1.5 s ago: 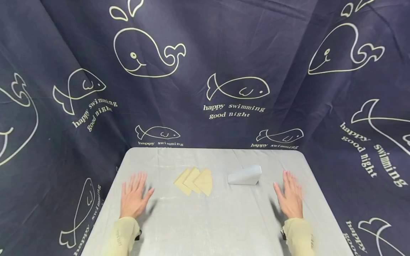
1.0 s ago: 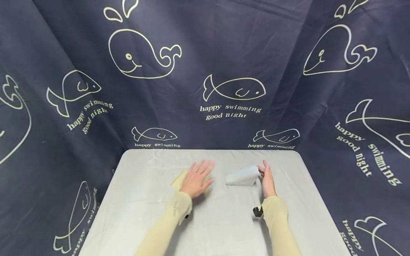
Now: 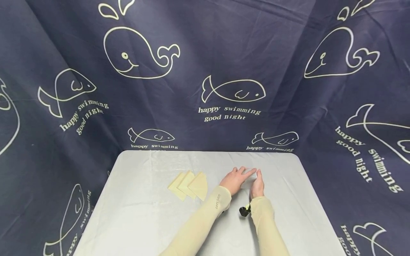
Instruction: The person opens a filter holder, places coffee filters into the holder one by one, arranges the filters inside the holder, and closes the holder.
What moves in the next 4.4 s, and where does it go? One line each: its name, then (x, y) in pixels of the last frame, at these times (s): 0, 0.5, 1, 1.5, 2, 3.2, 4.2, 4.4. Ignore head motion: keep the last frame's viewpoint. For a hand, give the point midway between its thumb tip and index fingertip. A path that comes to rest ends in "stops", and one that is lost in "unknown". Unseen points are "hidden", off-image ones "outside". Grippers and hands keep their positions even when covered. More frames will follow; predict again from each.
left hand: (252, 176) (249, 174) (245, 172) (236, 169) (223, 169) (215, 171) stops

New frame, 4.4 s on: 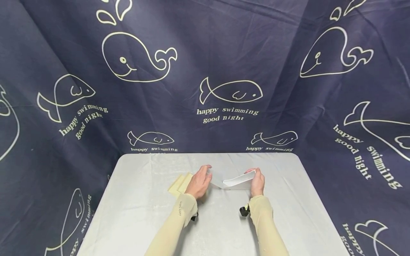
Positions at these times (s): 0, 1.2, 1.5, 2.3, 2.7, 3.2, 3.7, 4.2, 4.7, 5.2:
brown paper coffee filter: (176, 188) (176, 188) (178, 187) (178, 186) (177, 186) (172, 179) (175, 173) (186, 169) (190, 168) (198, 168)
left hand: (215, 170) (175, 184) (176, 187) (176, 187) (173, 183) (168, 175) (170, 170) (181, 166) (185, 164) (193, 164)
right hand: (258, 171) (258, 171) (258, 170) (257, 171) (258, 170) (258, 171) (258, 171) (258, 170) (256, 157) (214, 162)

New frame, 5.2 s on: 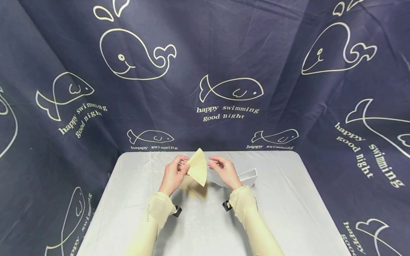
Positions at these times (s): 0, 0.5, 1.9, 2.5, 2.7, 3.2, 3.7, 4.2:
left hand: (193, 163) (195, 164) (199, 173) (197, 175) (197, 176) (196, 176) (198, 173) (199, 175)

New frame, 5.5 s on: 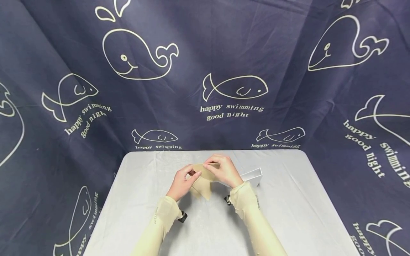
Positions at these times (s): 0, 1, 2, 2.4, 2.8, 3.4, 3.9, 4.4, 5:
brown paper coffee filter: (205, 172) (206, 171) (209, 169) (210, 169) (212, 169) (220, 166) (237, 169) (247, 174) (249, 175)
left hand: (204, 174) (205, 180) (204, 178) (207, 174) (209, 171) (216, 167) (233, 169) (245, 174) (244, 180)
right hand: (207, 165) (207, 165) (210, 162) (213, 163) (223, 157) (265, 158) (262, 159) stops

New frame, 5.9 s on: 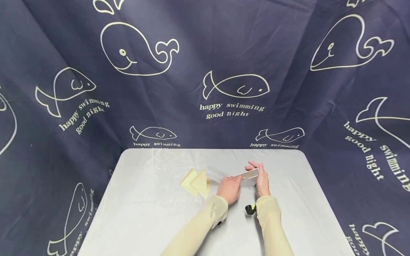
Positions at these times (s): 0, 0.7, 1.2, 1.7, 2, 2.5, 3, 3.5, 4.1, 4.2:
brown paper coffee filter: (188, 181) (188, 181) (189, 182) (191, 182) (190, 181) (189, 180) (186, 179) (182, 170) (187, 169) (188, 169)
left hand: (244, 183) (239, 167) (202, 157) (189, 178) (190, 182) (190, 182) (183, 179) (177, 170) (183, 168) (185, 168)

